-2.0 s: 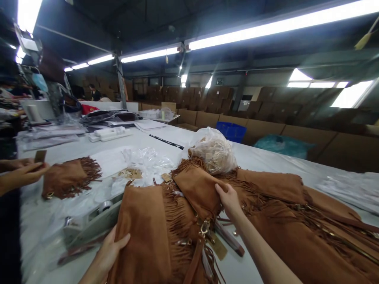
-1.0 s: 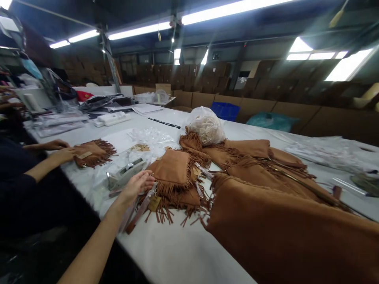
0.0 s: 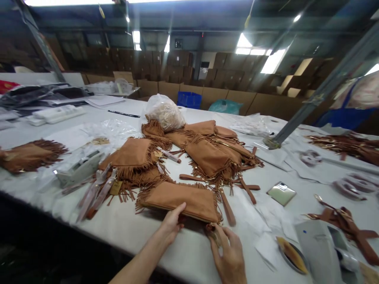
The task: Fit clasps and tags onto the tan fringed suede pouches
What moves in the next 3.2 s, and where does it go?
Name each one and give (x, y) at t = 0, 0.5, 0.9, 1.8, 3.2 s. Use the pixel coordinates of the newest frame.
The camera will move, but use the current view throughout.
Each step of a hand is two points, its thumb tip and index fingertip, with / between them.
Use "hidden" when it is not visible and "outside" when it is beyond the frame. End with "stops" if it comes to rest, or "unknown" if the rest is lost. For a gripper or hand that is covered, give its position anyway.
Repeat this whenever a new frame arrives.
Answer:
tan fringed suede pouch with wrist strap: (179, 201) (178, 198) (177, 198) (168, 209) (165, 220)
left hand: (186, 203)/(186, 208) (178, 193)/(181, 197) (178, 194)/(181, 195) (159, 201)/(160, 202) outside
right hand: (212, 236)/(214, 221) (212, 224)/(204, 209) (223, 227)/(219, 218) (205, 258)/(205, 257) (194, 263)/(194, 277)

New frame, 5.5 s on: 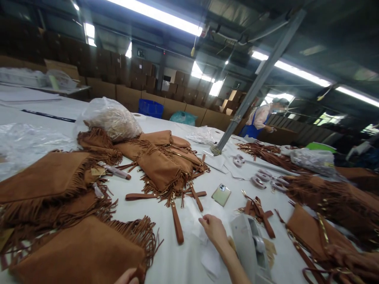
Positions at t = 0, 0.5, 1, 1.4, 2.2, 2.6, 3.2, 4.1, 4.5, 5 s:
tan fringed suede pouch with wrist strap: hidden hidden (82, 264) (79, 270) (77, 275) (76, 278) (78, 277) stops
long clear plastic sleeve: (194, 221) (197, 223) (193, 227) (146, 280) outside (163, 282) (160, 279) (160, 277) outside (153, 282)
right hand: (201, 216)/(203, 221) (203, 214)/(205, 220) (193, 222)/(194, 228) outside outside (168, 263)/(166, 263) (164, 259)/(159, 265) (161, 262)/(157, 267) (160, 264)/(154, 272) (154, 269)/outside

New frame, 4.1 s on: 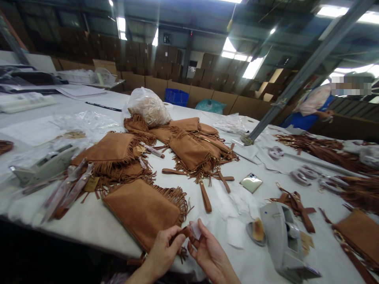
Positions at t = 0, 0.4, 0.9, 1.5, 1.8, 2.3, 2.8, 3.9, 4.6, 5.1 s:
long clear plastic sleeve: (197, 229) (195, 232) (193, 228) (199, 231) (199, 229) (208, 259) outside outside outside outside
left hand: (185, 233)/(187, 241) (187, 236)/(190, 245) (188, 233)/(186, 244) (184, 228)/(183, 209) (174, 247)/(177, 248) (172, 242)/(174, 229) (137, 272)/outside (142, 272)/outside (127, 282)/outside outside
right hand: (198, 219)/(194, 222) (198, 219)/(193, 224) (194, 219)/(189, 231) (186, 226)/(184, 225) (186, 230)/(184, 225) (175, 243)/(170, 239) (147, 273)/(139, 264) (154, 254)/(151, 270) (143, 257)/(140, 283) (138, 265)/outside

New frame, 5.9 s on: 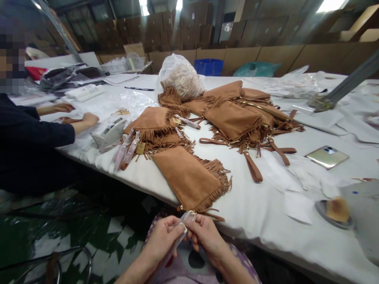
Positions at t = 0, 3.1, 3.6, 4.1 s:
long clear plastic sleeve: (176, 241) (189, 230) (183, 233) (182, 229)
left hand: (186, 222)/(185, 229) (192, 225)/(189, 241) (185, 229)/(190, 237) (186, 226)/(189, 233)

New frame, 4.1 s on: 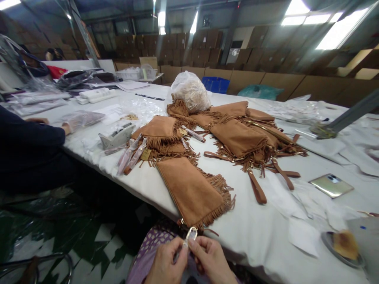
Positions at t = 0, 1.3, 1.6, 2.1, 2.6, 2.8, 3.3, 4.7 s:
long clear plastic sleeve: (183, 247) (187, 258) (196, 261) (198, 269) (198, 275) (200, 274) (190, 257) hidden
left hand: (187, 244)/(189, 252) (193, 237)/(184, 235) (202, 247)/(193, 248) (200, 236)/(197, 228) (206, 245)/(206, 241) (192, 238)/(192, 248) (197, 227)/(199, 229) (227, 216)/(225, 225)
right hand: (189, 237)/(192, 252) (200, 242)/(201, 223) (204, 227)/(206, 220) (211, 225)/(210, 219) (205, 226)/(207, 216) (205, 232)/(207, 219) (203, 231)/(196, 228) (322, 245)/(324, 256)

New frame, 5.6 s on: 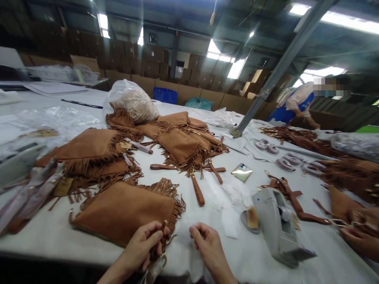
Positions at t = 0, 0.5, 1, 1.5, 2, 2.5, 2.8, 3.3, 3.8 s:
long clear plastic sleeve: (154, 271) (158, 269) (150, 274) (144, 282) outside outside (140, 283) outside hidden
small clear plastic sleeve: (230, 222) (229, 226) (167, 233) (167, 232) (166, 233) (170, 221) (168, 222) (167, 226) (157, 259)
left hand: (166, 228)/(168, 233) (168, 234)/(168, 241) (163, 226)/(165, 231) (161, 229)/(166, 231) (159, 226)/(162, 230) (162, 229)/(164, 243) (163, 230)/(164, 245) (161, 237)/(158, 218) (128, 251)/(138, 269)
right hand: (191, 224)/(191, 236) (232, 218)/(228, 219) (248, 217)/(251, 223) (161, 244)/(157, 250) (160, 237)/(162, 243) (172, 212)/(171, 219) (168, 215)/(166, 223) (157, 234)/(158, 236) (150, 255)/(146, 255)

